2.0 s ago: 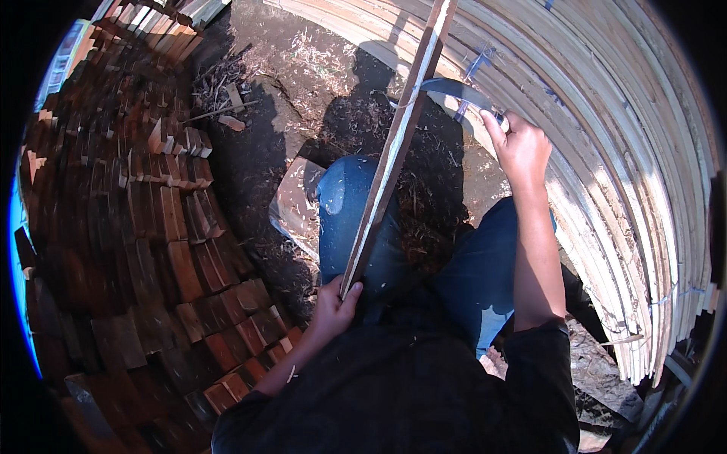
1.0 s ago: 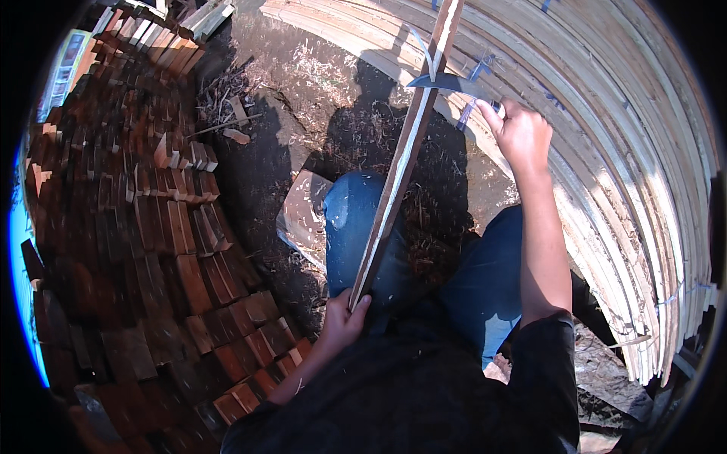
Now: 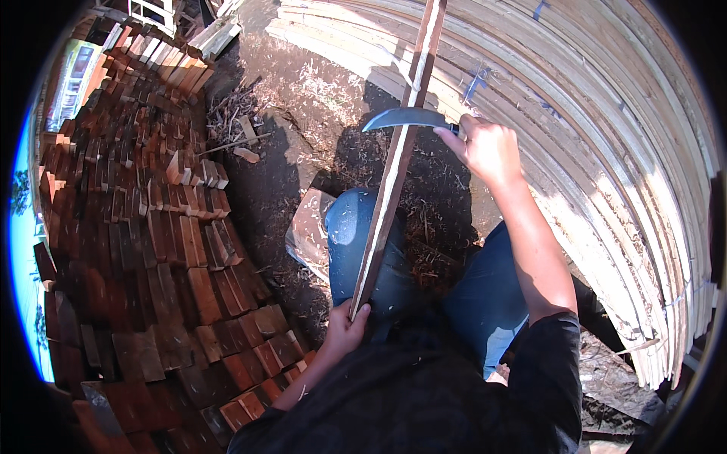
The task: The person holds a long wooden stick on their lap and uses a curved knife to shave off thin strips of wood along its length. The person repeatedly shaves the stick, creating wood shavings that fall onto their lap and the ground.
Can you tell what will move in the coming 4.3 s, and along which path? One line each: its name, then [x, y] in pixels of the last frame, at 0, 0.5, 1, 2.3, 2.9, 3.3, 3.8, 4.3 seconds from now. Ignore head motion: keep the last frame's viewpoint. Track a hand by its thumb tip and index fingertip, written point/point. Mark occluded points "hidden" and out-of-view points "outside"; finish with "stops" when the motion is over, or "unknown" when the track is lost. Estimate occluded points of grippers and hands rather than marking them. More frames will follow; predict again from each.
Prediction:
long wooden stick: [401, 148] [394, 149] [401, 154] [418, 145] [426, 143] [426, 147] [412, 142] [420, 141]
curved knife: [418, 117] [432, 79] [439, 70] [402, 159] [445, 91] [468, 73] [386, 156] [454, 65]
right hand: [437, 129]/[468, 136] [445, 104]/[472, 116] [454, 92]/[474, 112] [423, 165]/[448, 154] [467, 117]/[489, 119] [484, 94]/[505, 102] [416, 165]/[439, 161] [471, 94]/[484, 112]

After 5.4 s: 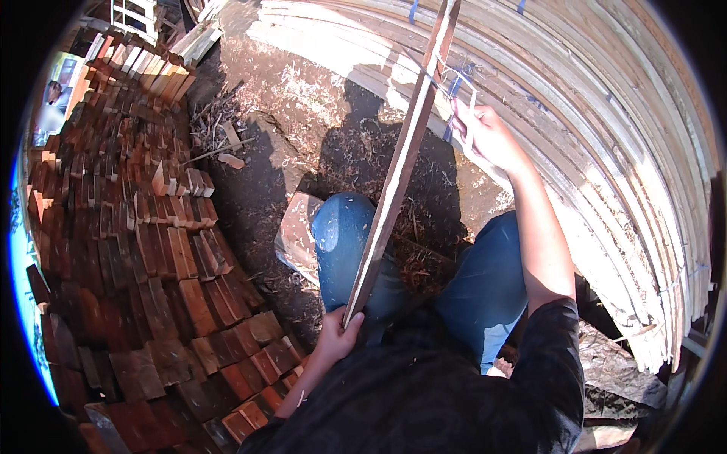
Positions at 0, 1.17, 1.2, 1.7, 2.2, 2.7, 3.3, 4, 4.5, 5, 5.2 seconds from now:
long wooden stick: [410, 138] [429, 107] [421, 103] [420, 106] [447, 113] [442, 126] [431, 115] [416, 129] [413, 111] [407, 118] [407, 122]
curved knife: [443, 90] [454, 48] [441, 51] [410, 142] [514, 55] [495, 138] [412, 187] [415, 163] [412, 131] [393, 179] [438, 92]
left hand: [360, 314]/[357, 322] [367, 308]/[365, 321] [366, 310]/[365, 322] [363, 313]/[363, 323] [365, 318]/[363, 321] [366, 313]/[368, 324] [368, 298]/[361, 305] [366, 297]/[352, 296] stops
right hand: [451, 107]/[464, 134] [474, 63]/[502, 68] [469, 67]/[494, 77] [447, 121]/[474, 113] [517, 75]/[521, 103] [496, 173]/[483, 187] [449, 209]/[453, 189] [447, 189]/[456, 173] [447, 155]/[455, 140] [428, 177]/[441, 159] [460, 132]/[470, 120]

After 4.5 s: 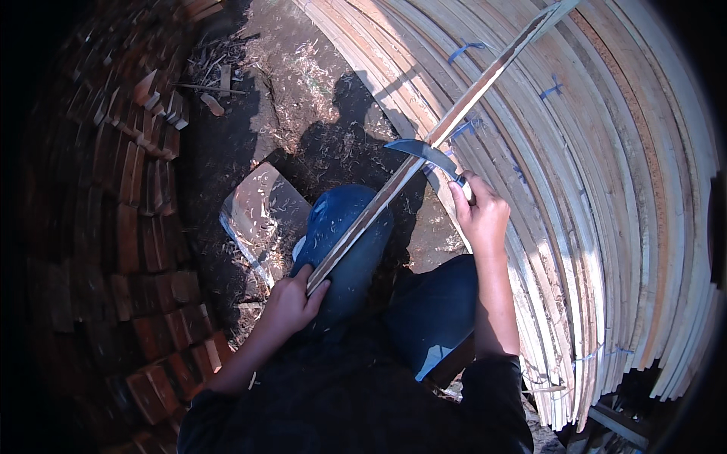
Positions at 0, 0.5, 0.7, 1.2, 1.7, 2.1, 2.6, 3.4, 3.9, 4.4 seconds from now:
long wooden stick: [436, 138] [429, 142] [428, 145] [396, 158] [369, 193] [364, 211] [367, 218] [371, 200] [368, 211] [374, 205]
curved knife: [432, 154] [396, 187] [464, 134] [474, 167] [376, 236] [359, 252] [383, 221] [379, 215] [353, 238] [360, 223]
left hand: [325, 286]/[312, 281] [326, 287]/[313, 285] [326, 288]/[313, 285] [304, 326]/[301, 315] [294, 339]/[284, 320] [310, 314]/[302, 311] [316, 313]/[313, 306] [311, 310]/[318, 297] [311, 308]/[319, 295] [312, 308]/[316, 305]
right hand: [452, 186]/[463, 177] [429, 198]/[444, 187] [466, 173]/[477, 167] [467, 192]/[480, 191] [398, 259]/[405, 248] [378, 277]/[388, 270] [390, 249]/[408, 252] [399, 230]/[424, 235] [374, 253]/[396, 257] [382, 239]/[405, 246]

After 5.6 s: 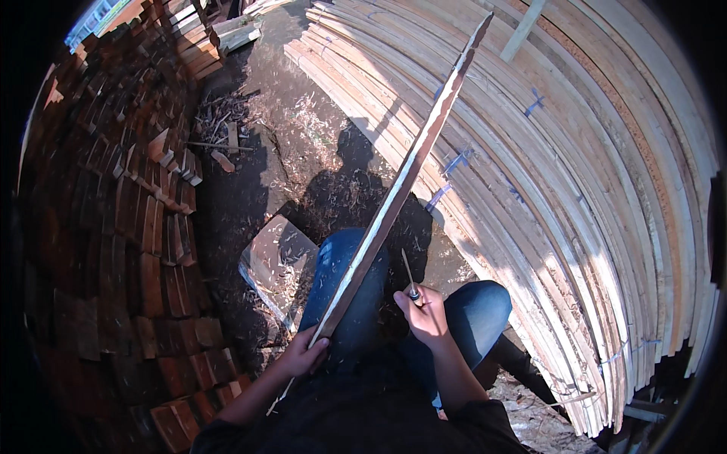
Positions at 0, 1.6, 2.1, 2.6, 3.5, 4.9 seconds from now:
long wooden stick: [399, 193] [407, 209] [418, 206] [421, 204] [406, 231] [394, 249]
curved knife: [409, 275] [423, 240] [429, 241] [429, 245] [390, 270] [382, 289]
right hand: [393, 292]/[404, 304] [372, 272]/[389, 276] [376, 272]/[396, 277] [376, 274]/[396, 280] [397, 293]/[407, 298] [398, 298]/[424, 299]

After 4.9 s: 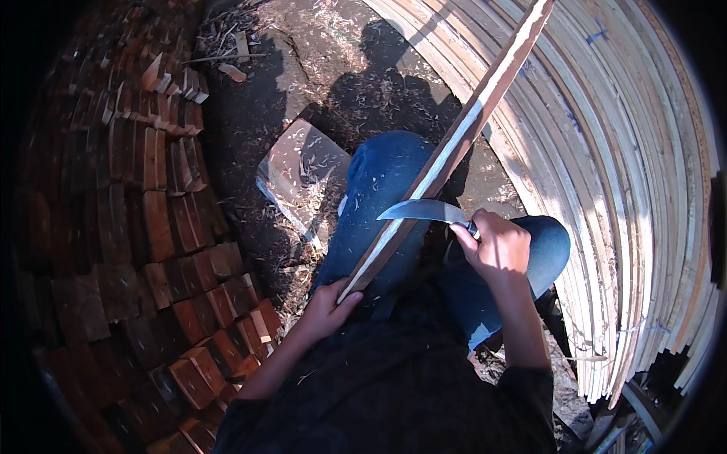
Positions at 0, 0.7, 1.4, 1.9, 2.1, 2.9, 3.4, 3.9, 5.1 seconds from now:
long wooden stick: [444, 161] [460, 152] [453, 138] [459, 151] [458, 148] [439, 140] [455, 148] [440, 140] [442, 138]
curved knife: [432, 211] [450, 201] [401, 212] [424, 202] [469, 188] [414, 188] [445, 187] [526, 189] [428, 176]
right hand: [452, 225]/[481, 229] [468, 214]/[495, 217] [424, 227]/[458, 234] [445, 211]/[483, 212] [482, 200]/[513, 212] [437, 205]/[471, 215] [463, 199]/[499, 206] [532, 210]/[546, 227] [449, 190]/[489, 195]

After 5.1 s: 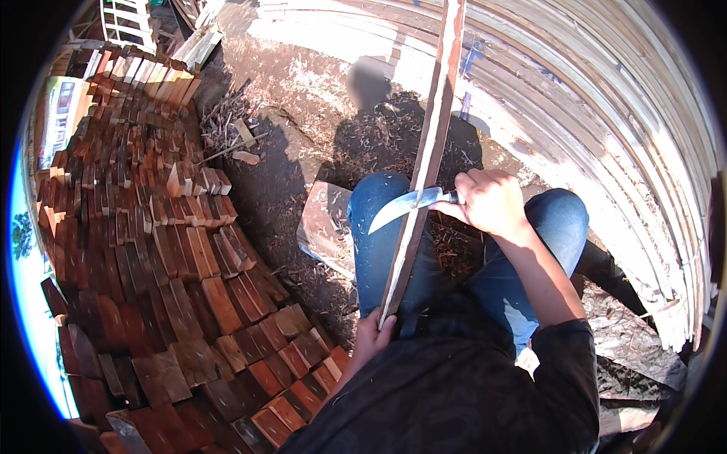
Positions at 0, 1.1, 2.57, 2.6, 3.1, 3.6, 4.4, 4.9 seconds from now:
long wooden stick: [428, 157] [438, 137] [437, 135] [436, 134] [404, 133] [380, 136] [378, 133] [381, 142]
curved knife: [411, 202] [445, 192] [441, 162] [437, 162] [391, 169] [380, 201] [396, 181] [387, 144]
left hand: [392, 316]/[391, 316] [395, 316]/[390, 315] [397, 324]/[382, 320] [397, 324]/[382, 320] [391, 328]/[378, 326] [385, 326]/[373, 325] stops
right hand: [435, 207]/[474, 196] [458, 200]/[490, 202] [456, 172]/[493, 172] [454, 173]/[491, 173] [414, 180]/[450, 168] [398, 202]/[428, 187] [433, 177]/[434, 159] [423, 173]/[413, 169]

